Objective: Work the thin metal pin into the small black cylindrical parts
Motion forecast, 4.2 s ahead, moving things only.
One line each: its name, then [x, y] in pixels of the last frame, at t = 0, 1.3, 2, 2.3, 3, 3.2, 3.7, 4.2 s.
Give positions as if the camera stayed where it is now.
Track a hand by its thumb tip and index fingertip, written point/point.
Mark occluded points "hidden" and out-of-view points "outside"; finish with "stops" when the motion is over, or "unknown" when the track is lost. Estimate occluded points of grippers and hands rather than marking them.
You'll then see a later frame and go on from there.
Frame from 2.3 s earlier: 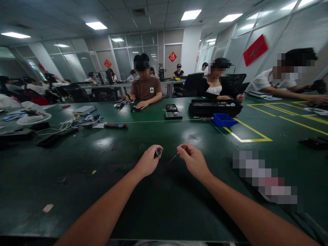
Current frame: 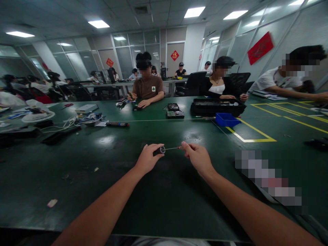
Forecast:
small black cylindrical part: [159, 150] [161, 154] [160, 152] [160, 152] [159, 148] [161, 150] [164, 155] [157, 149]
small round metal end cap: [162, 150] [164, 153] [163, 151] [165, 152] [167, 156] [167, 156] [166, 156] [156, 150]
left hand: [162, 154]/[164, 145] [163, 158]/[167, 149] [162, 155]/[165, 146] [163, 156]/[166, 148] [161, 151]/[163, 142] [165, 154]/[164, 145] [169, 158]/[166, 157] [162, 150]/[162, 146]
right hand: [183, 142]/[181, 150] [181, 146]/[177, 149] [186, 141]/[186, 145] [184, 142]/[183, 145] stops

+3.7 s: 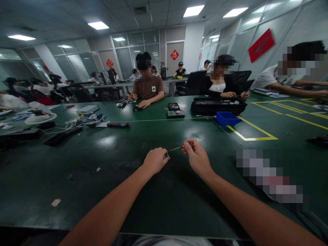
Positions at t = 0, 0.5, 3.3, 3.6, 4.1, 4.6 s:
small black cylindrical part: [165, 155] [158, 149] [40, 172] [39, 172] [37, 172] [45, 168]
small round metal end cap: [167, 156] [157, 150] hidden hidden hidden hidden
left hand: [170, 158]/[167, 156] [162, 150]/[162, 146] [44, 169]/[43, 163] [43, 168]/[42, 163] [41, 168]/[40, 162] [50, 164]/[48, 161]

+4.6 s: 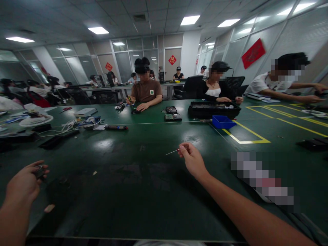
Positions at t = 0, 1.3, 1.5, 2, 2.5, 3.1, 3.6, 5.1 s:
small black cylindrical part: [39, 172] [158, 155] stops
left hand: [44, 168]/[43, 165] [158, 159]/[162, 149] [160, 157]/[164, 150] [162, 158]/[164, 149] [162, 159]/[165, 150] [162, 160]/[165, 150] [162, 158]/[165, 149] [160, 156]/[163, 147]
right hand: [180, 146]/[179, 148] [181, 145]/[179, 146] [180, 146]/[178, 146] [178, 146]/[180, 155] [178, 147]/[175, 152] [178, 148]/[178, 147] [182, 144]/[181, 147] [177, 148]/[177, 149]

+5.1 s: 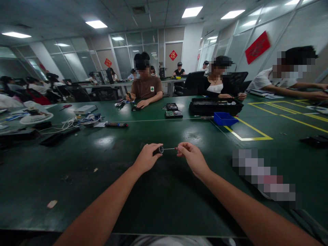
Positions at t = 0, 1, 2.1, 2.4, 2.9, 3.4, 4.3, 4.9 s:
right hand: [178, 145]/[178, 146] [180, 143]/[178, 145] [179, 145]/[176, 147] [180, 145]/[176, 144] [184, 140]/[184, 144] [181, 142]/[180, 144] [176, 147]/[178, 149] [178, 146]/[176, 146]

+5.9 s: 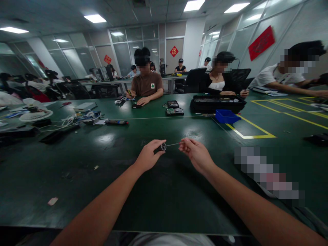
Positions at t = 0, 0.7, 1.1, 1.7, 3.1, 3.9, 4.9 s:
right hand: [183, 138]/[182, 142] [183, 140]/[181, 142] [180, 143]/[179, 146] [179, 145]/[176, 146] [182, 140]/[181, 143] [180, 144]/[177, 143] [185, 138]/[184, 141]

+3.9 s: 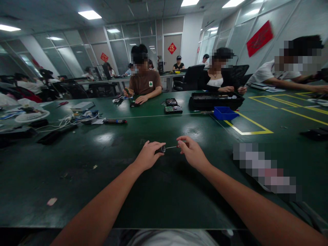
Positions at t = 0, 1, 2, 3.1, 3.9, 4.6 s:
right hand: [179, 141]/[176, 141] [183, 135]/[183, 139] [181, 139]/[179, 144] [185, 134]/[184, 138] [183, 137]/[182, 138] [181, 140]/[178, 145]

